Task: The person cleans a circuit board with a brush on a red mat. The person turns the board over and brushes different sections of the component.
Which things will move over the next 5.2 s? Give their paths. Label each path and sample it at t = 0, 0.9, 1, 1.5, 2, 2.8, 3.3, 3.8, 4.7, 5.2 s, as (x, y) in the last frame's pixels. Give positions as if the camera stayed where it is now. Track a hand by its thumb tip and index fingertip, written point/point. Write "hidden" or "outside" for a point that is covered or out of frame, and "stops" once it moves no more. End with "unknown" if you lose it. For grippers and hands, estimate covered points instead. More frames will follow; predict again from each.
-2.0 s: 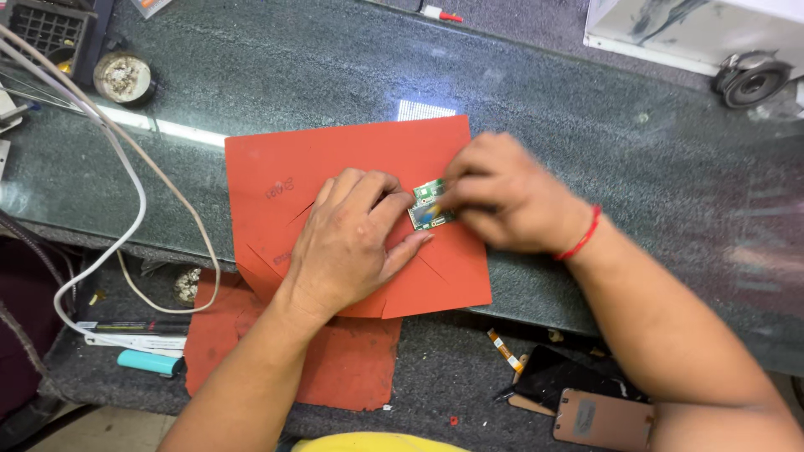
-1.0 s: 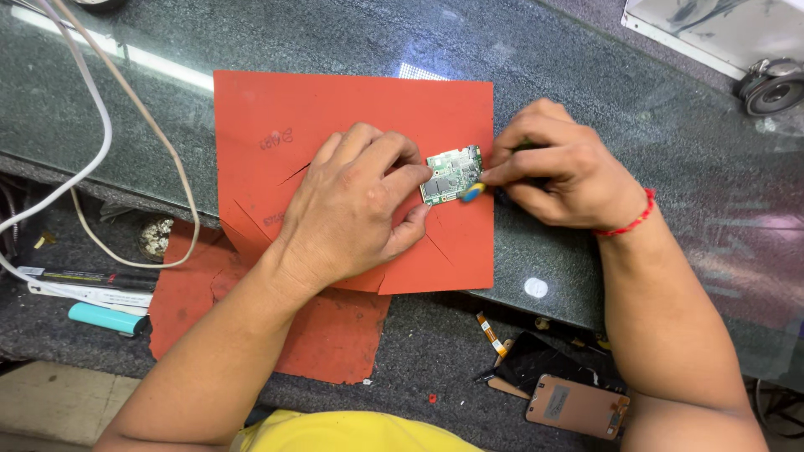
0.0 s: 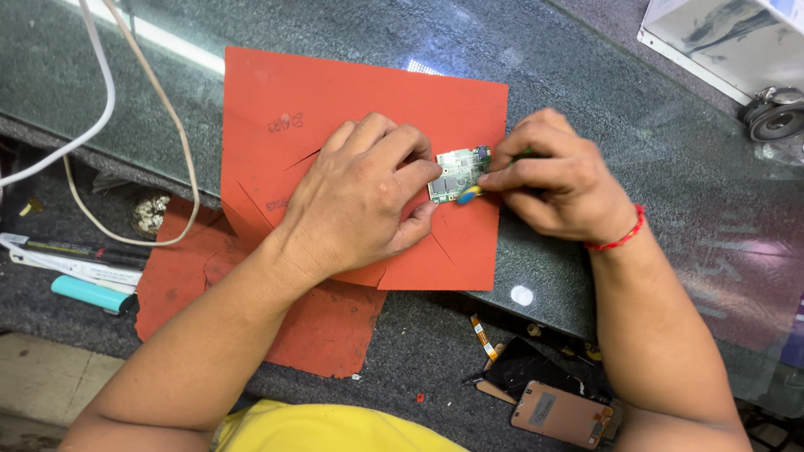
small brush with blue and yellow head: (475, 192) (464, 184) (457, 192) (458, 153) (478, 161) (448, 153) (446, 165) (476, 177) (445, 170) (460, 169)
small green circuit board: (459, 175) (455, 175) (455, 176) (460, 185) (460, 168) (459, 173) (463, 161) (467, 160) (453, 171) (458, 164)
left hand: (429, 210)/(432, 174) (425, 208)/(426, 177) (424, 209)/(427, 179) (433, 213)/(417, 180) (432, 203)/(425, 158) (446, 194)/(444, 141) (443, 188)/(442, 138) (444, 196)/(437, 146) (438, 200)/(434, 151) (439, 198)/(433, 153)
right hand: (494, 191)/(485, 185) (482, 186)/(475, 181) (479, 195)/(469, 191) (484, 159)/(475, 155) (504, 161)/(496, 158) (472, 166)/(467, 160) (474, 176)/(474, 168) (504, 183)/(495, 181) (484, 168)/(471, 162) (493, 175)/(479, 169)

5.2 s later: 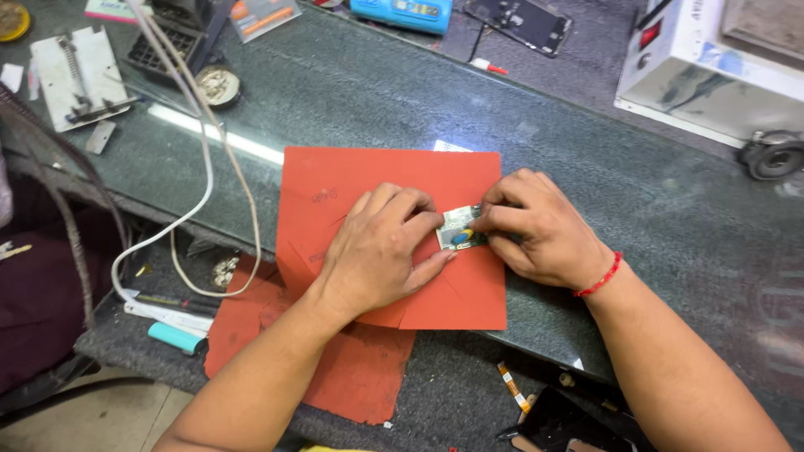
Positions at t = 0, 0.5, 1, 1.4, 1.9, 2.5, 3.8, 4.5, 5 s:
small brush with blue and yellow head: (467, 234) (460, 230) (461, 211) (481, 218) (475, 234) (470, 244) (451, 245) (483, 212) (475, 223)
right hand: (496, 237)/(483, 232) (487, 233)/(474, 228) (483, 215)/(476, 211) (501, 227)/(492, 215) (494, 232)/(486, 216) (493, 234)/(486, 229) (480, 242)/(464, 235) (504, 224)/(491, 221) (496, 231)/(488, 223)

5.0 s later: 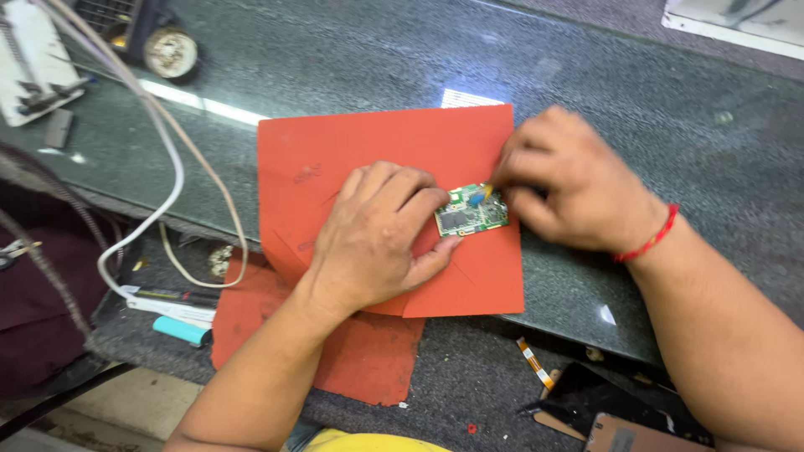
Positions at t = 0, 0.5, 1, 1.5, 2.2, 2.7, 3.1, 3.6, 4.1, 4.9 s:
small brush with blue and yellow head: (485, 193) (477, 198) (470, 244) (471, 220) (471, 242) (468, 258) (494, 237) (486, 243) (473, 243) (480, 202)
small green circuit board: (471, 210) (476, 208) (471, 221) (473, 230) (464, 229) (462, 223) (473, 226) (475, 221) (468, 222) (466, 222)
left hand: (453, 244)/(443, 203) (439, 242)/(435, 203) (441, 259)/(433, 229) (445, 263)/(428, 234) (450, 265)/(429, 237) (443, 265)/(437, 221) (443, 273)/(439, 229) (445, 269)/(439, 226) (447, 264)/(443, 218) (451, 258)/(438, 210)
right hand: (510, 201)/(501, 193) (523, 221)/(509, 216) (512, 219)/(494, 219) (494, 216)/(481, 214) (499, 227)/(487, 227) (510, 228)/(499, 226) (497, 244)/(491, 239) (494, 248)/(481, 242) (488, 244)/(472, 237) (490, 233)/(474, 232)

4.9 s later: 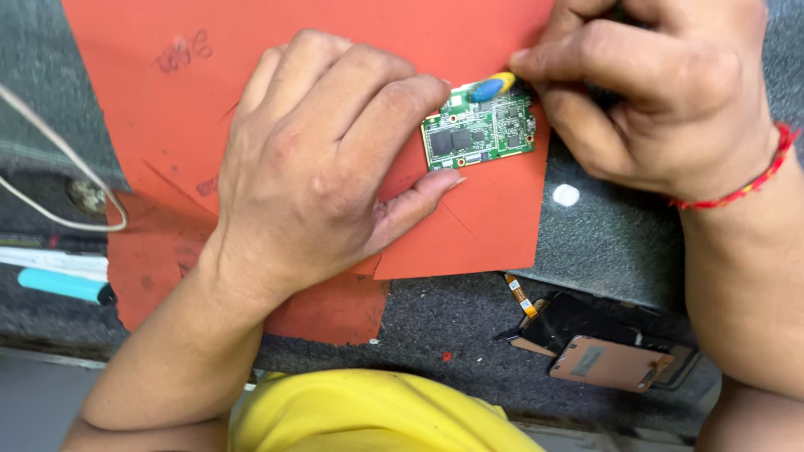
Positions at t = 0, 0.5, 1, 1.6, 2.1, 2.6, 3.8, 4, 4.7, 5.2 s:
small brush with blue and yellow head: (501, 83) (516, 104) (439, 132) (460, 123) (461, 136) (456, 155) (541, 91) (505, 102) (471, 143) (472, 139)
small green circuit board: (480, 126) (465, 130) (437, 150) (443, 147) (447, 140) (441, 139) (468, 111) (474, 110) (460, 110) (457, 108)
left hand: (444, 183)/(433, 101) (432, 189)/(425, 101) (413, 197)/(413, 112) (419, 199)/(406, 127) (425, 195)/(399, 136) (420, 191)/(395, 137) (429, 164)/(414, 107) (432, 160)/(422, 103) (430, 160)/(419, 104) (425, 158)/(418, 102)
right hand: (508, 139)/(486, 139) (543, 123)/(518, 113) (503, 136)/(475, 125) (519, 124)/(496, 119) (527, 127)/(505, 122) (521, 136)/(500, 130) (580, 108)/(559, 94) (545, 128)/(534, 118) (526, 146)/(501, 131) (520, 147)/(500, 135)

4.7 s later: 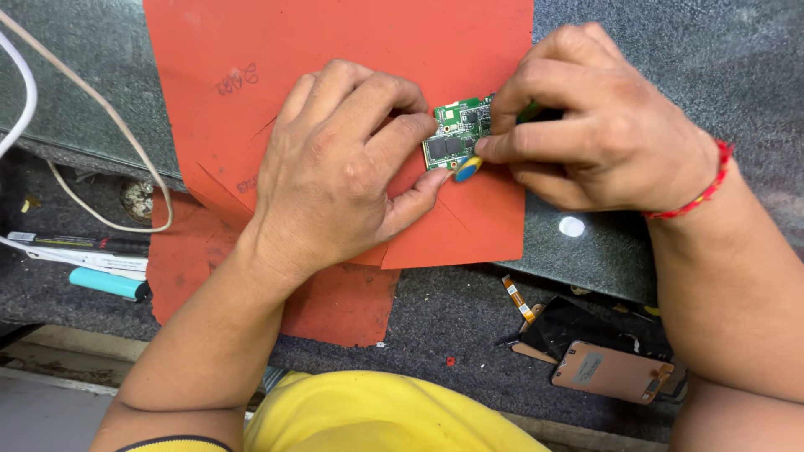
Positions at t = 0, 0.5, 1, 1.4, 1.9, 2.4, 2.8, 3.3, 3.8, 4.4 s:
small brush with blue and yellow head: (474, 163) (474, 160) (460, 146) (482, 97) (461, 110) (517, 87) (468, 136) (504, 154) (506, 116) (461, 152)
left hand: (438, 175)/(428, 128) (434, 174)/(427, 126) (436, 172)/(431, 131) (435, 176)/(441, 97) (448, 176)/(443, 93) (443, 182)/(438, 109) (439, 180)/(432, 110) (443, 175)/(433, 108) (440, 171)/(435, 113) (434, 172)/(433, 116)
right hand: (520, 166)/(497, 152) (516, 167)/(496, 155) (537, 131)/(523, 128) (521, 81)/(508, 85) (505, 120)/(486, 108) (542, 114)/(529, 98) (522, 133)/(509, 118) (556, 142)/(546, 135) (550, 121)/(527, 112) (503, 162)/(489, 154)

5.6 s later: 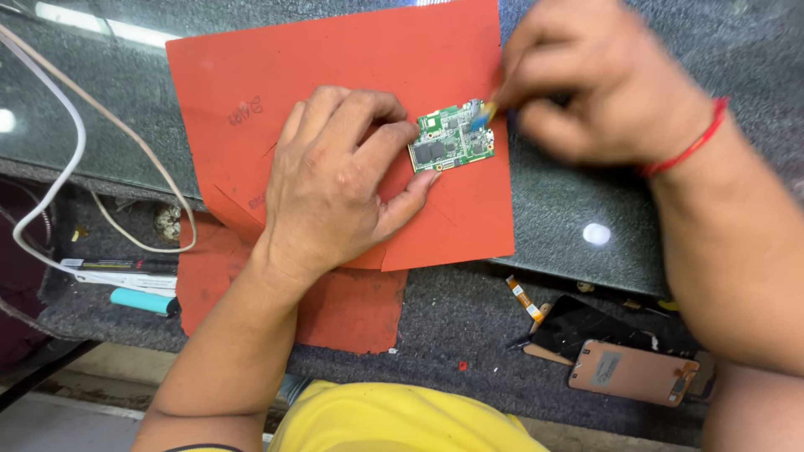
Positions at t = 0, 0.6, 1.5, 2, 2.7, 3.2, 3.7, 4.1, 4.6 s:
small brush with blue and yellow head: (486, 113) (456, 144) (461, 119) (459, 110) (453, 119) (449, 121) (474, 77) (434, 175) (444, 152)
left hand: (425, 177)/(411, 131) (426, 171)/(409, 132) (427, 181)/(411, 138) (425, 185)/(404, 149) (501, 409)/(470, 333) (504, 396)/(469, 321) (462, 337)/(432, 283) (433, 199)/(387, 111) (426, 201)/(403, 140)
right hand: (524, 105)/(512, 100) (498, 148)/(489, 142) (486, 118)/(466, 110) (500, 103)/(484, 92) (499, 111)/(482, 108) (496, 110)/(480, 108) (501, 125)/(483, 118) (477, 176)/(455, 166) (481, 155)/(468, 146)

